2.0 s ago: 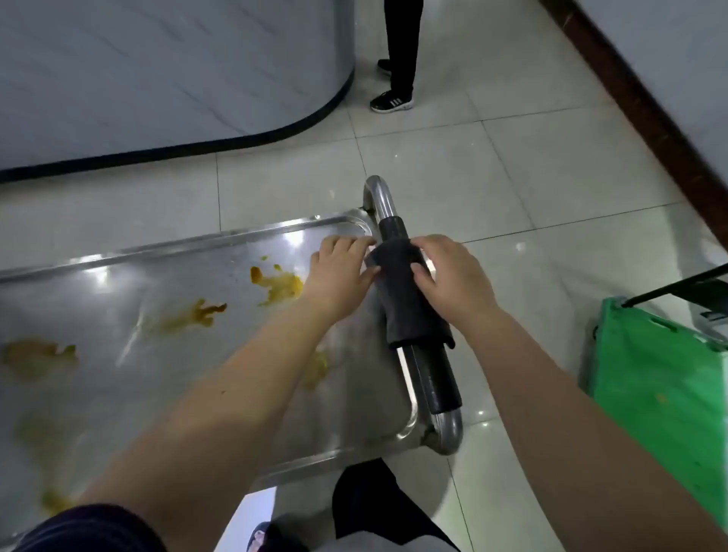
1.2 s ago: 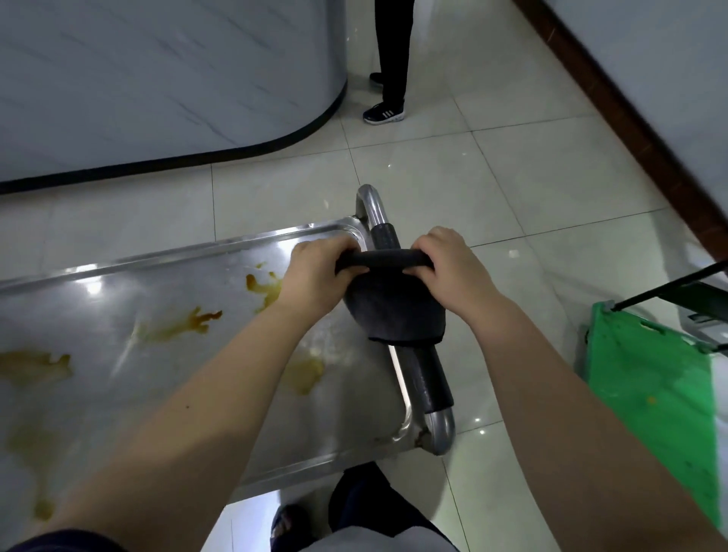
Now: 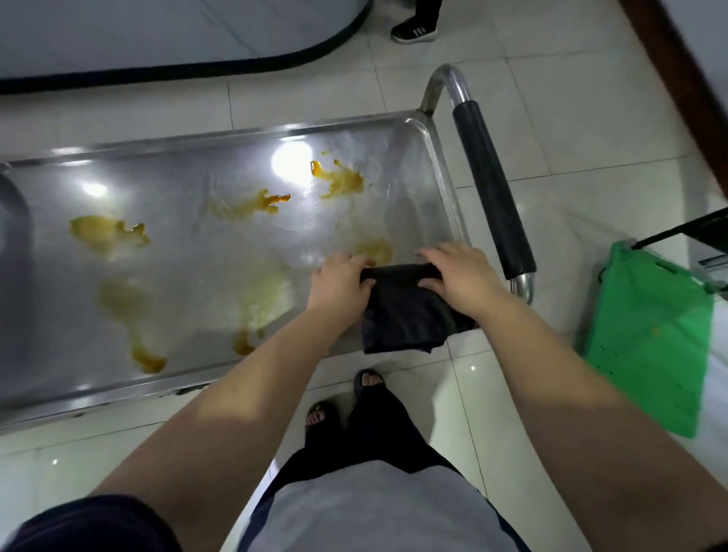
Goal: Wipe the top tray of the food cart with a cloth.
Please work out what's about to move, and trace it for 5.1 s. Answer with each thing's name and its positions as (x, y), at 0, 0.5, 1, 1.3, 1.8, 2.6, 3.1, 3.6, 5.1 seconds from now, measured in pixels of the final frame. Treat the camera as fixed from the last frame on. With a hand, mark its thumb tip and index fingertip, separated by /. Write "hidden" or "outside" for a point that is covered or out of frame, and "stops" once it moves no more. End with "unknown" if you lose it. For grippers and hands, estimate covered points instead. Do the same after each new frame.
dark gray folded cloth: (409, 307) (417, 295) (393, 187) (404, 224) (416, 287) (381, 149) (400, 280) (349, 156) (357, 296)
left hand: (369, 276)/(372, 261) (328, 237)/(315, 209) (332, 239)/(320, 210) (331, 237)/(317, 207) (316, 218)/(302, 187) (309, 199)/(294, 173) (304, 200)/(294, 173) (276, 199)/(262, 171) (270, 198)/(260, 170)
right hand: (418, 283)/(418, 259) (382, 311)/(388, 271) (359, 196)/(367, 167) (371, 240)/(374, 206) (382, 302)/(384, 267) (343, 152)/(353, 127) (361, 304)/(360, 269) (308, 159)/(318, 134) (320, 318)/(322, 285)

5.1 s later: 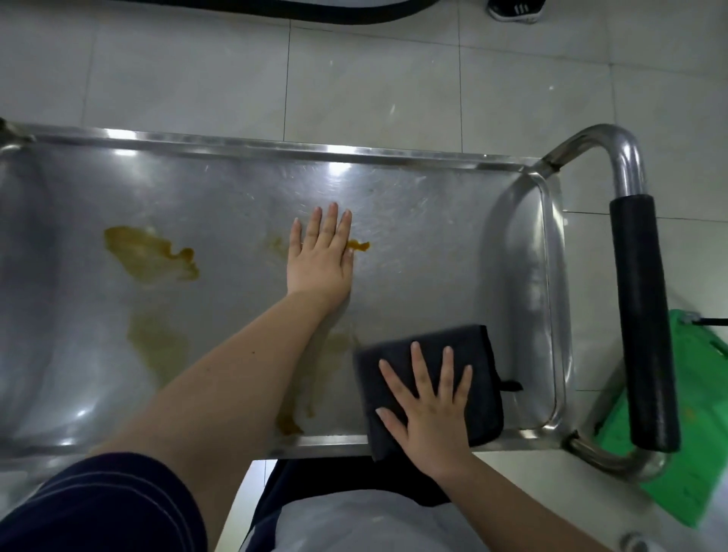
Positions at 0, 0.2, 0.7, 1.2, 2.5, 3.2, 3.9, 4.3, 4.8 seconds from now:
dark gray folded cloth: (429, 390) (416, 332) (401, 202) (497, 211) (478, 318) (530, 363) (387, 397) (330, 400) (333, 205)
left hand: (347, 246)/(342, 208) (316, 236)/(311, 197) (325, 231)/(317, 193) (332, 231)/(326, 192) (325, 231)/(320, 194) (310, 257)/(307, 217) (272, 293)/(265, 255) (214, 251)/(212, 213) (210, 242)/(207, 204)
right hand: (380, 407)/(387, 362) (368, 335)/(377, 297) (353, 198)/(369, 162) (448, 200)/(471, 170) (427, 317)/(448, 278) (486, 352)/(511, 319) (328, 404)/(351, 359) (283, 415)/(298, 366) (287, 205)/(310, 167)

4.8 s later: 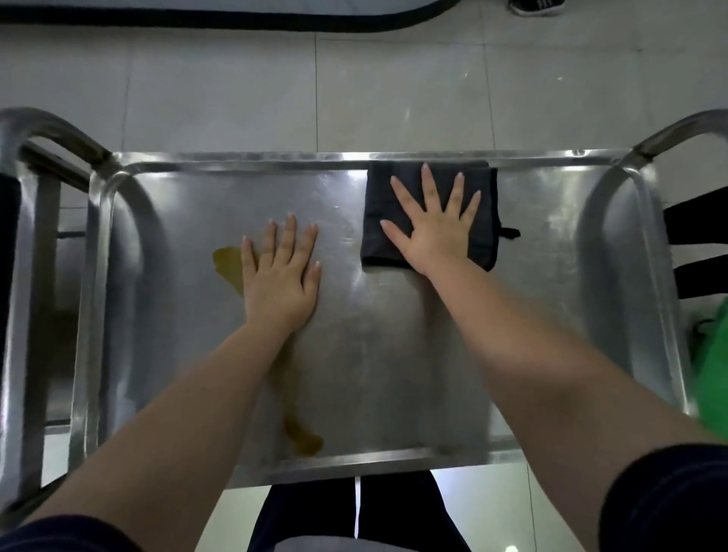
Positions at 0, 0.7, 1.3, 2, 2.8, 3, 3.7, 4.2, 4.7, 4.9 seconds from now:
dark gray folded cloth: (430, 215) (398, 239) (394, 412) (344, 370) (391, 216) (442, 224) (426, 243) (469, 290) (424, 309) (459, 325)
left hand: (314, 260)/(307, 222) (310, 263)/(305, 225) (277, 262)/(271, 222) (220, 267)/(210, 230) (226, 268)/(216, 229) (233, 268)/(223, 230) (227, 266)/(216, 229) stops
right hand: (385, 218)/(402, 179) (352, 241)/(366, 200) (343, 428)/(347, 376) (296, 389)/(304, 338) (347, 218)/(367, 179) (394, 211)/(425, 182) (377, 243)/(401, 204) (423, 283)/(449, 248) (383, 320)/(396, 276) (408, 326)/(432, 285)

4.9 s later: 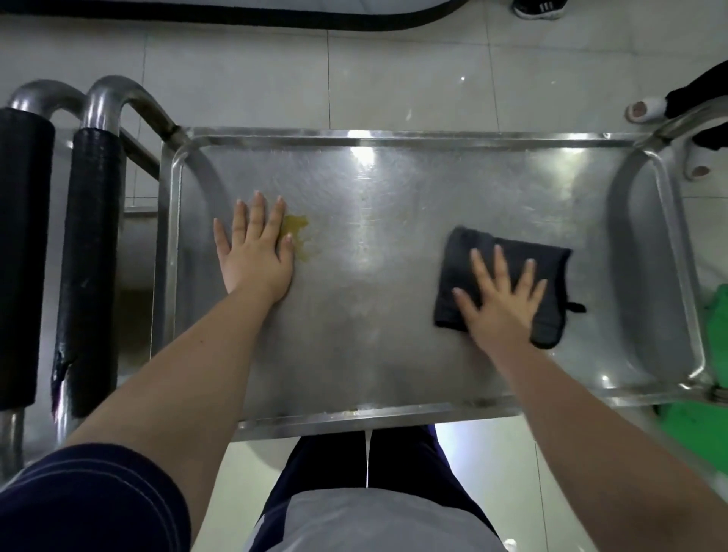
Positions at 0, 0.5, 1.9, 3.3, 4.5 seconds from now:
dark gray folded cloth: (503, 287) (514, 326) (300, 347) (237, 205) (234, 386)
left hand: (284, 234)/(274, 199) (286, 234)/(276, 199) (342, 352)/(320, 310) (285, 204)/(256, 163) (283, 385)/(248, 338)
right hand: (454, 289)/(475, 253) (475, 334)/(489, 294) (358, 235)/(359, 200) (349, 239)/(350, 204) (350, 291)/(353, 252)

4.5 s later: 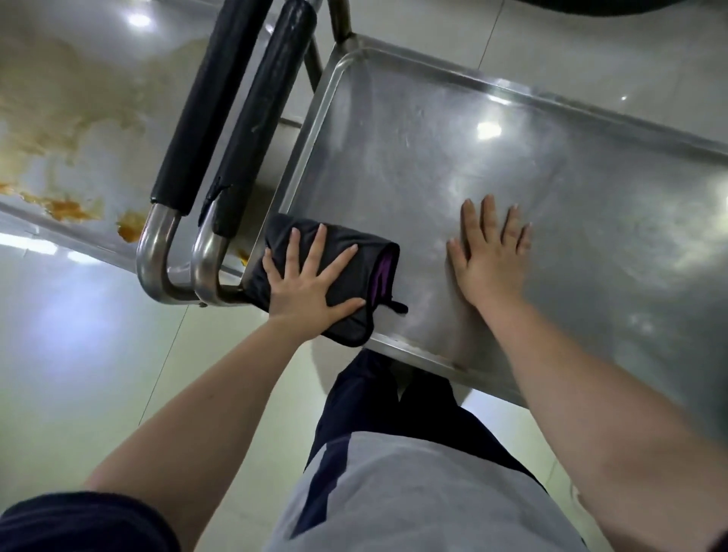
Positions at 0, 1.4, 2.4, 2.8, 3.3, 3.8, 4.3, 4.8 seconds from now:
dark gray folded cloth: (322, 279) (423, 317) (450, 163) (391, 124) (435, 131) (478, 227) (389, 246) (553, 338)
left hand: (362, 296)/(348, 245) (467, 337)/(447, 277) (506, 173)/(476, 128) (439, 133)/(409, 91) (482, 147)/(460, 101) (528, 257)/(512, 200) (433, 270)/(409, 218) (566, 331)/(558, 282)
right hand: (453, 240)/(470, 206) (510, 246)/(527, 210) (543, 236)/(561, 203) (546, 231)/(565, 198) (549, 237)/(564, 204) (595, 254)/(616, 223) (599, 250)/(620, 220) (650, 259)/(659, 230)

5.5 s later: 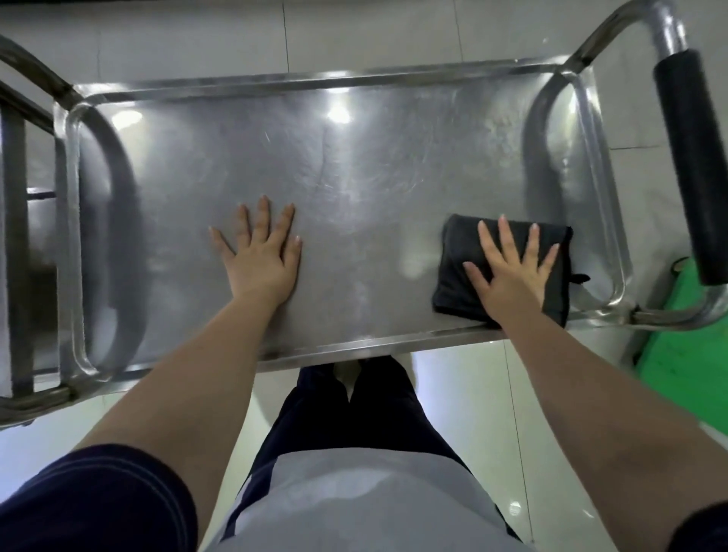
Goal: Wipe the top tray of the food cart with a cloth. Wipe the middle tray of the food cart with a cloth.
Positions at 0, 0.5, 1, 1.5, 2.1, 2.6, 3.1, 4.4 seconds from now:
dark gray folded cloth: (503, 271) (510, 280) (362, 302) (363, 308) (467, 428) (441, 455) (424, 332) (419, 301)
left hand: (294, 239)/(286, 207) (291, 239)/(284, 208) (293, 235)/(289, 217) (327, 265)/(326, 257) (395, 443)/(416, 423) (398, 457)/(412, 442) (405, 316)/(407, 304) (364, 253)/(362, 232)
right hand: (464, 263)/(482, 229) (467, 278)/(490, 237) (325, 296)/(333, 255) (398, 269)/(395, 256) (520, 408)/(513, 404) (473, 447)/(466, 438) (450, 318)/(445, 308) (396, 305)/(397, 278)

